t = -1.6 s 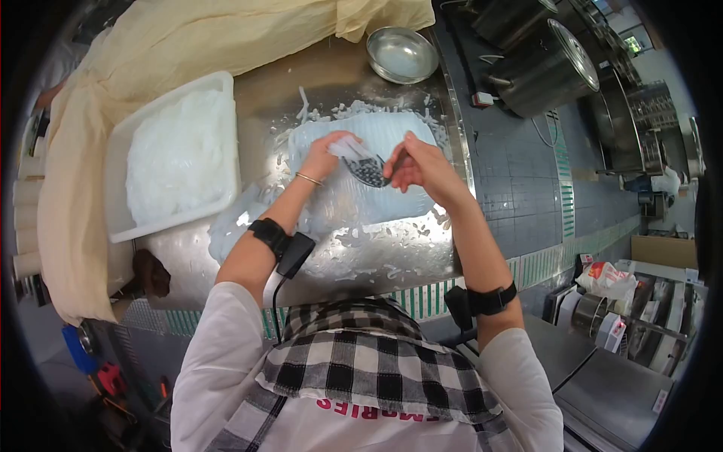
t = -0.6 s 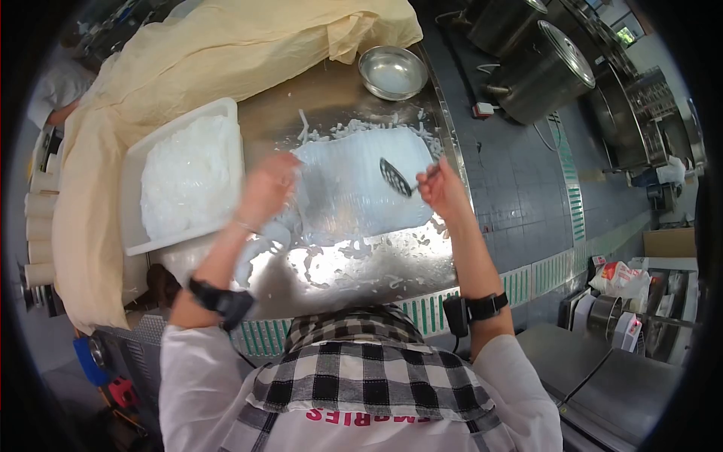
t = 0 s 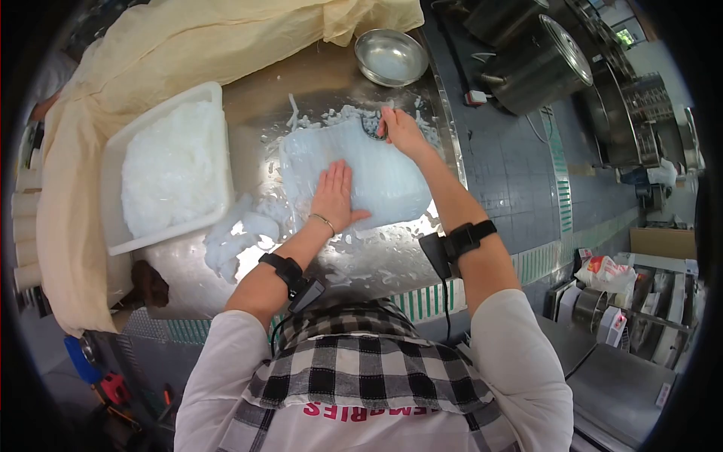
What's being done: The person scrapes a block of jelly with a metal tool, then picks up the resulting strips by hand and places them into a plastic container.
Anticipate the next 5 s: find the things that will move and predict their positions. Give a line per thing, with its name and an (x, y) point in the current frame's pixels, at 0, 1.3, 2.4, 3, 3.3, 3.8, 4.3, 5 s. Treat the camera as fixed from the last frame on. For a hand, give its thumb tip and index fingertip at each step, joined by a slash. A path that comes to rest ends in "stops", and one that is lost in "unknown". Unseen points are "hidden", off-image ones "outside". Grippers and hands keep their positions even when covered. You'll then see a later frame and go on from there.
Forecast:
perforated metal scraper: (373, 127) (396, 151) (439, 228) (446, 237) (442, 237) (443, 237) (435, 236) (447, 210)
bunch of jelly strips: hidden hidden (424, 168) (430, 167) (429, 167) (412, 133) (206, 127) hidden
left hand: (366, 215)/(347, 168) (406, 222)/(381, 176) (398, 213)/(421, 155) (416, 180)/(433, 163) (418, 184)/(441, 173) (410, 137)/(417, 128) (188, 87)/(202, 86) (374, 173)/(373, 156)
right hand: (383, 108)/(382, 125) (411, 137)/(406, 152) (468, 223)/(455, 236) (483, 240)/(467, 246) (481, 239)/(462, 245) (483, 238)/(464, 246) (480, 229)/(461, 236) (486, 200)/(467, 213)

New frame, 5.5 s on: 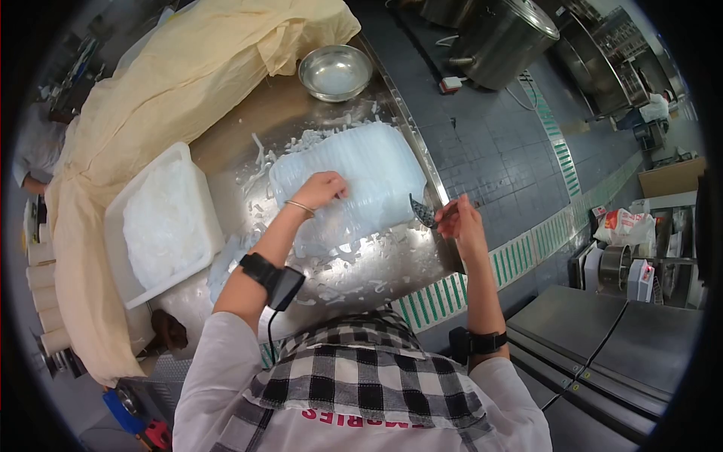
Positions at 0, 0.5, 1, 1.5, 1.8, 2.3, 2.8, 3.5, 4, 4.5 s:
perforated metal scraper: (424, 212) (395, 195) (325, 138) (342, 170) (357, 200) (381, 234) (391, 183) (400, 229) (409, 209) (413, 212)
bunch of jelly strips: hidden hidden hidden hidden hidden (368, 181) (369, 182) (131, 212) hidden hidden
left hand: (345, 186)/(344, 192) (123, 201)/(131, 196) (366, 240)/(340, 205) (367, 230)/(337, 199) (367, 230)/(337, 199) (367, 243)/(344, 189) (375, 187)/(382, 172) (107, 182)/(121, 178) (287, 181)/(266, 166) (295, 199)/(292, 198)
right hand: (466, 195)/(447, 211) (427, 172)/(414, 188) (330, 114)/(330, 132) (354, 157)/(356, 172) (374, 191)/(374, 205) (395, 232)/(394, 240) (448, 146)/(427, 171) (457, 200)/(435, 219) (455, 180)/(436, 201) (462, 186)/(441, 204)

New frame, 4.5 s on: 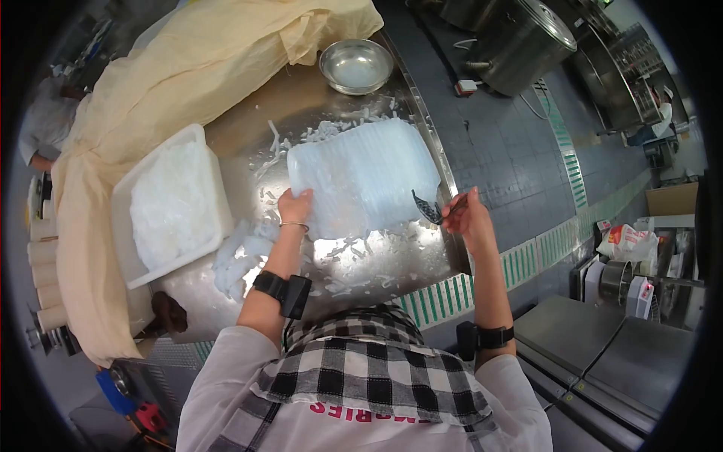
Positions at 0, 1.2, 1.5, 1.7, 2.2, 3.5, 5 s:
perforated metal scraper: (427, 209) (377, 127) (381, 149) (385, 167) (398, 212) (447, 241) (398, 135)
pale blue jelly block: (363, 179) (340, 182) stops
bunch of jelly strips: hidden hidden hidden hidden (388, 168) (412, 180) hidden
left hand: (308, 189)/(304, 188) (397, 224)/(373, 185) (396, 221)/(373, 184) (397, 222)/(372, 183) (388, 224)/(371, 183) (406, 194)/(419, 177) (400, 234)/(395, 192)
right hand: (476, 187)/(455, 204) (394, 104)/(387, 125) (401, 124)/(394, 148) (408, 144)/(398, 166) (422, 206)/(412, 219) (495, 236)/(474, 246) (419, 117)/(410, 132)

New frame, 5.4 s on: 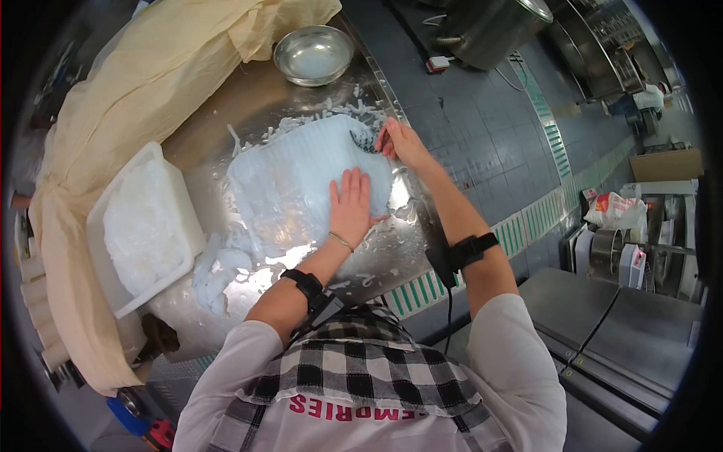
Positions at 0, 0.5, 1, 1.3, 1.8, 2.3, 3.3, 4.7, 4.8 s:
perforated metal scraper: (364, 140) (384, 184) (413, 229) (422, 232) (416, 229) (383, 199) (346, 161) (413, 198) (416, 220)
bunch of jelly strips: hidden hidden (378, 160) (388, 174) (318, 109) hidden hidden hidden hidden
left hand: (384, 217)/(364, 176) (381, 217)/(363, 175) (377, 197)/(391, 152) (384, 188)/(389, 169) (331, 108)/(337, 115) (85, 219)/(81, 219) (367, 219)/(335, 181) (366, 206)/(388, 167) (370, 201)/(389, 168)
right hand: (389, 119)/(381, 139) (418, 171)/(403, 188) (454, 226)/(436, 236) (465, 234)/(446, 242) (460, 228)/(440, 237) (419, 179)/(404, 197) (368, 141)/(363, 161) (470, 178)/(447, 196) (468, 206)/(448, 221)

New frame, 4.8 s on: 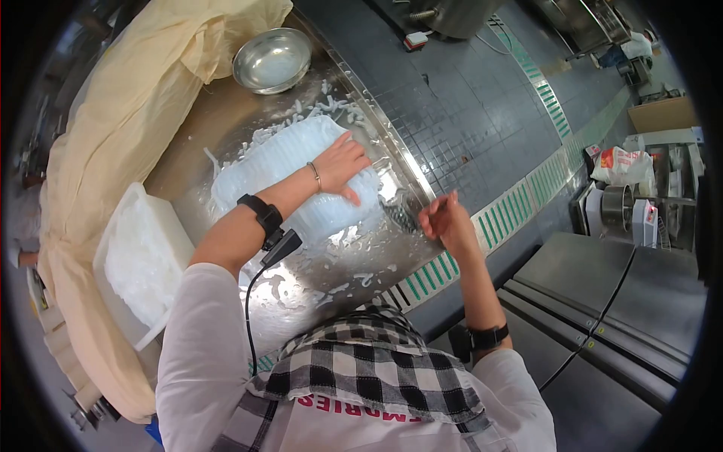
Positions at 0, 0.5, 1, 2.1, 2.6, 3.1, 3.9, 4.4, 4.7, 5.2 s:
perforated metal scraper: (401, 216) (411, 239) (390, 239) (282, 140) (315, 188) (349, 236) (372, 201) (381, 238) (364, 211) (311, 138)
bunch of jelly strips: (360, 176) (340, 134) (151, 213) hidden hidden hidden hidden hidden hidden hidden
bunch of jelly strips: hidden hidden hidden hidden hidden (331, 179) (274, 156) (106, 275) hidden hidden
left hand: (354, 200)/(368, 163) (357, 133)/(358, 136) (123, 191)/(137, 184) (341, 229)/(299, 197) (340, 226)/(299, 195) (337, 237)/(299, 195) (244, 138)/(254, 139) (69, 259)/(78, 254) (120, 246)/(103, 241) (357, 224)/(331, 190)
right hand: (456, 192)/(436, 212) (467, 220)/(445, 233) (446, 209)/(425, 227) (286, 113)/(290, 131) (330, 159)/(330, 183) (366, 225)/(365, 238) (427, 154)/(409, 183) (426, 198)/(410, 221) (401, 172)/(390, 197) (319, 123)/(324, 140)

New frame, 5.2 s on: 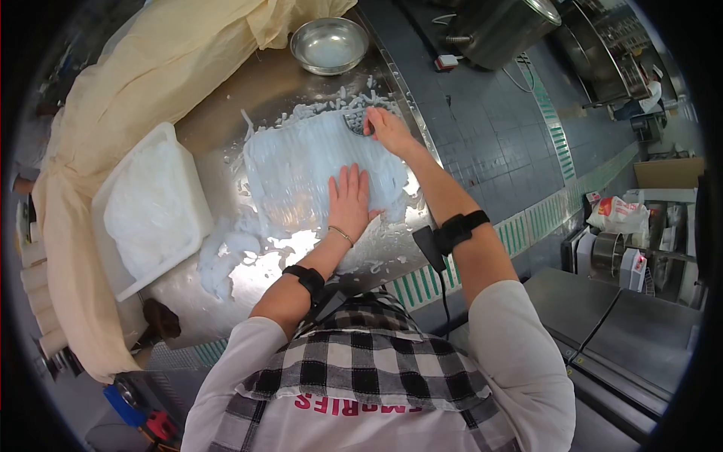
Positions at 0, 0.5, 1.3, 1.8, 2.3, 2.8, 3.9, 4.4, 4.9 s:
perforated metal scraper: (356, 121) (373, 159) (394, 168) (415, 164) (412, 193) (403, 154) (332, 54) (326, 142) (325, 174)
pale blue jelly block: (323, 172) (323, 172) (323, 172) (323, 172) (323, 172) (330, 164) (312, 181) stops
bunch of jelly strips: hidden hidden (380, 147) (351, 114) (109, 197) hidden hidden hidden hidden
left hand: (380, 211)/(364, 173) (380, 209)/(363, 170) (378, 195)/(377, 137) (356, 102)/(363, 101) (89, 179)/(98, 176) (263, 164)/(244, 162) (317, 236)/(298, 208) (349, 235)/(310, 200) unknown
right hand: (368, 109)/(367, 126) (391, 150)/(386, 167) (425, 128)/(415, 156) (464, 121)/(450, 145) (450, 162)/(435, 184) (444, 141)/(423, 152) (334, 31)/(334, 46) (337, 107)/(337, 128) (340, 149)/(336, 169)

